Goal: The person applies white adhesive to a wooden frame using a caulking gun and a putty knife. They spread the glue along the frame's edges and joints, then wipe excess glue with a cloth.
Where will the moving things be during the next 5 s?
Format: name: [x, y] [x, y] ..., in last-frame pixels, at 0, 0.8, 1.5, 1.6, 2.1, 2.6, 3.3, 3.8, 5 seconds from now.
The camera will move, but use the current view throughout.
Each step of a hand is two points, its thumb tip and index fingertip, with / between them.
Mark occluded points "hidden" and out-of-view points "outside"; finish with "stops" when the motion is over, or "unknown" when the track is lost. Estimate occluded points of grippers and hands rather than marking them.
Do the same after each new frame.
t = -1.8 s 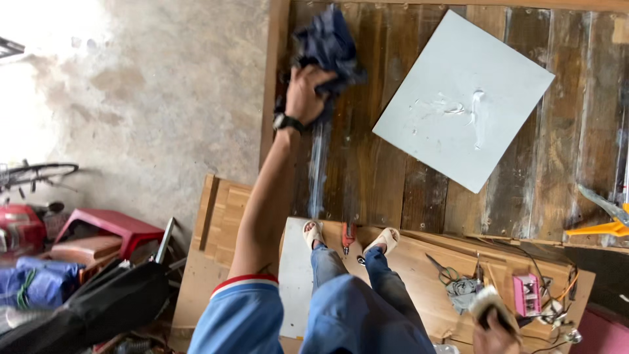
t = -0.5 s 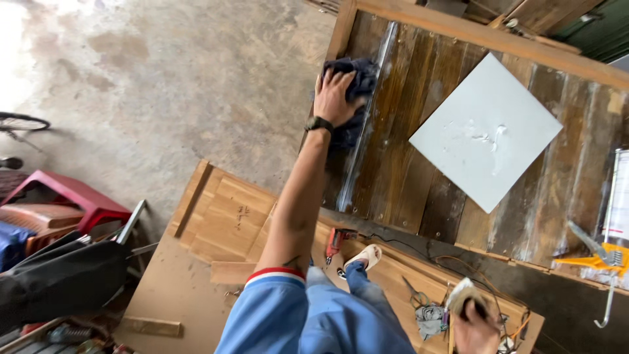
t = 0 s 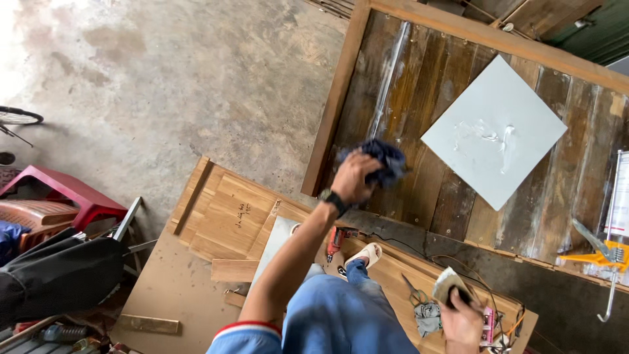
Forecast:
dark blue cloth: [379, 163] [434, 189] [364, 160] [350, 153] [454, 249] [460, 218] [369, 179] [451, 241] [471, 209]
small putty scraper: [448, 285] [467, 298] [485, 296] [488, 288] [488, 298] [498, 304] [479, 296] [492, 287] [578, 193]
left hand: [370, 179]/[386, 164] [439, 216]/[444, 186] [350, 160]/[361, 138] [344, 146]/[351, 124] [438, 251]/[453, 228] [442, 222]/[466, 209] [375, 205]/[370, 200] [454, 235]/[461, 203] [467, 209]/[467, 174]
right hand: [451, 296]/[459, 298] [470, 306]/[473, 299] [485, 304]/[489, 301] [488, 294]/[493, 286] [490, 306]/[496, 307] [496, 310]/[496, 301] [479, 306]/[479, 294] [492, 294]/[492, 288] [586, 198]/[589, 193]

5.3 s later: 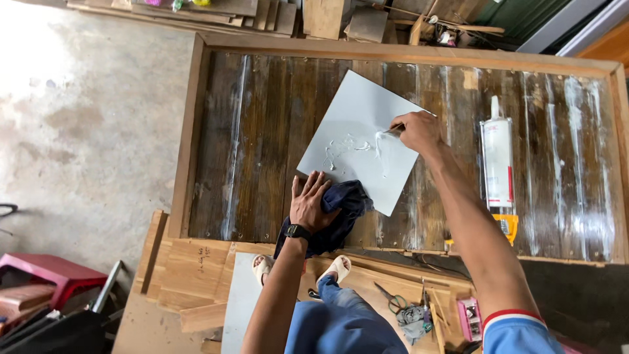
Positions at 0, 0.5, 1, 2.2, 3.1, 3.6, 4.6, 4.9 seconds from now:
dark blue cloth: [336, 212] [336, 211] [339, 206] [323, 214] stops
small putty scraper: [391, 132] [387, 135] [389, 148] [284, 61] [287, 63] [279, 69] [274, 69] [273, 71]
left hand: [341, 211]/[331, 181] [339, 210]/[332, 182] [351, 200]/[327, 162] [188, 165]/[191, 169] stops
right hand: [405, 128]/[390, 130] [400, 132]/[386, 136] [387, 147]/[387, 135] [291, 58]/[281, 57] [296, 57]/[285, 58] [293, 66]/[280, 68] [285, 70]/[272, 70] [291, 68]/[273, 70]

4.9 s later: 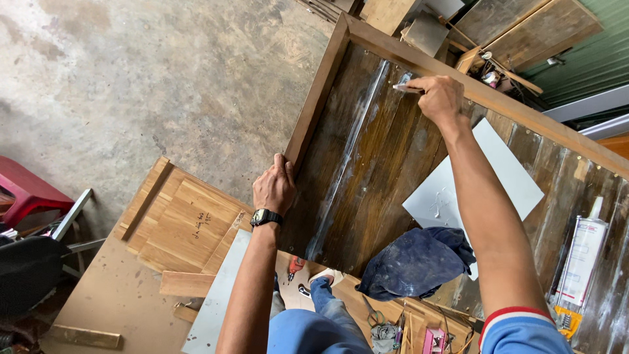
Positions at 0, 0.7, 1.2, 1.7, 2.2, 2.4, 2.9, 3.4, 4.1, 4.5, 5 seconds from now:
small putty scraper: [405, 88] [403, 103] [406, 97] [412, 99] [422, 108] [479, 152] [501, 183] [497, 195] [504, 215] [435, 115] [399, 94]
left hand: [289, 164]/[284, 164] [289, 163]/[283, 162] [290, 164]/[282, 161] [290, 164]/[283, 164] [288, 163]/[284, 166] [289, 164]/[284, 166] [309, 176]/[298, 160] [434, 261]/[442, 230] [405, 237]/[406, 210] [384, 233]/[384, 208] [383, 233]/[384, 210]
right hand: [427, 93]/[407, 87] [419, 107]/[400, 109] [433, 104]/[406, 105] [441, 100]/[409, 100] [444, 98]/[419, 101] [499, 157]/[471, 152] [510, 189]/[496, 184] [506, 198]/[491, 195] [504, 214]/[503, 201] [447, 119]/[439, 111] [419, 88]/[396, 89]

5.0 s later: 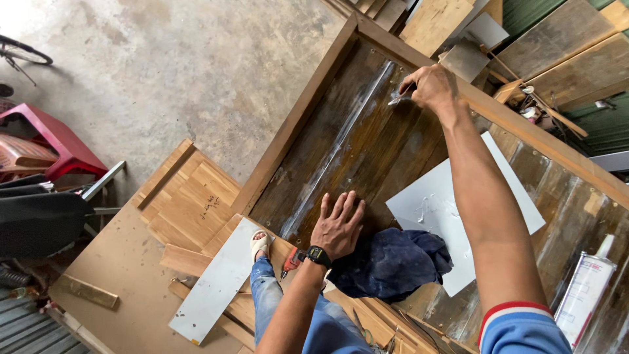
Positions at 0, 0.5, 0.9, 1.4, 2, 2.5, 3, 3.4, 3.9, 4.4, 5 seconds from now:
small putty scraper: [401, 94] [403, 102] [402, 98] [412, 85] [411, 88] [415, 85] [409, 93] [404, 104] [403, 99] [400, 110] [392, 128]
left hand: [360, 226]/[364, 203] [361, 226]/[364, 203] [361, 225]/[364, 202] [360, 225]/[364, 202] [361, 224]/[364, 202] [361, 225]/[364, 202] [361, 224]/[364, 202] [361, 226]/[364, 202] [361, 225]/[364, 202] [321, 200]/[318, 183] [264, 162]/[261, 174]
right hand: [421, 91]/[398, 90] [431, 101]/[407, 103] [420, 93]/[404, 88] [431, 78]/[413, 75] [425, 86]/[412, 79] [431, 83]/[419, 75] [428, 86]/[410, 82] [420, 96]/[404, 92] [419, 102]/[401, 95] [422, 113]/[402, 106] [409, 125]/[393, 121]

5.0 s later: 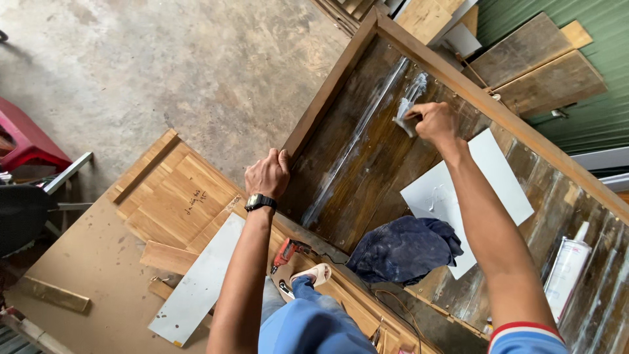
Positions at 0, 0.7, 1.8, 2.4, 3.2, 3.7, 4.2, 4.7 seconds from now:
small putty scraper: [405, 123] [402, 116] [421, 106] [409, 110] [399, 142] [400, 130] [401, 138] [384, 159]
right hand: [421, 121]/[406, 116] [410, 125]/[400, 116] [432, 107]/[419, 99] [423, 107]/[409, 103] [413, 144]/[398, 137] [412, 135]/[398, 127] [411, 141]/[398, 132] [392, 159]/[382, 156]

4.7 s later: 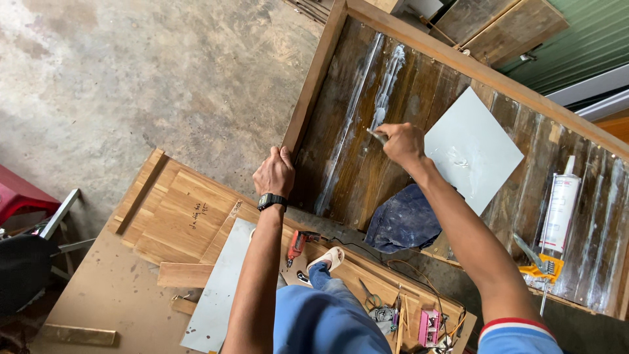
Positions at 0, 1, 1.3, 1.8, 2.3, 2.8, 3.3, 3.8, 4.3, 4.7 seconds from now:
small putty scraper: [377, 136] [391, 103] [386, 114] [379, 135] [380, 131] [379, 139] [377, 139] [385, 135] [383, 141] [379, 128]
right hand: [385, 135]/[374, 133] [400, 102]/[389, 98] [396, 115]/[382, 110] [389, 137]/[376, 131] [385, 134]/[379, 129] [383, 142]/[378, 137] [382, 151]/[375, 148] [395, 137]/[385, 132] [395, 140]/[381, 132] [390, 133]/[378, 129]

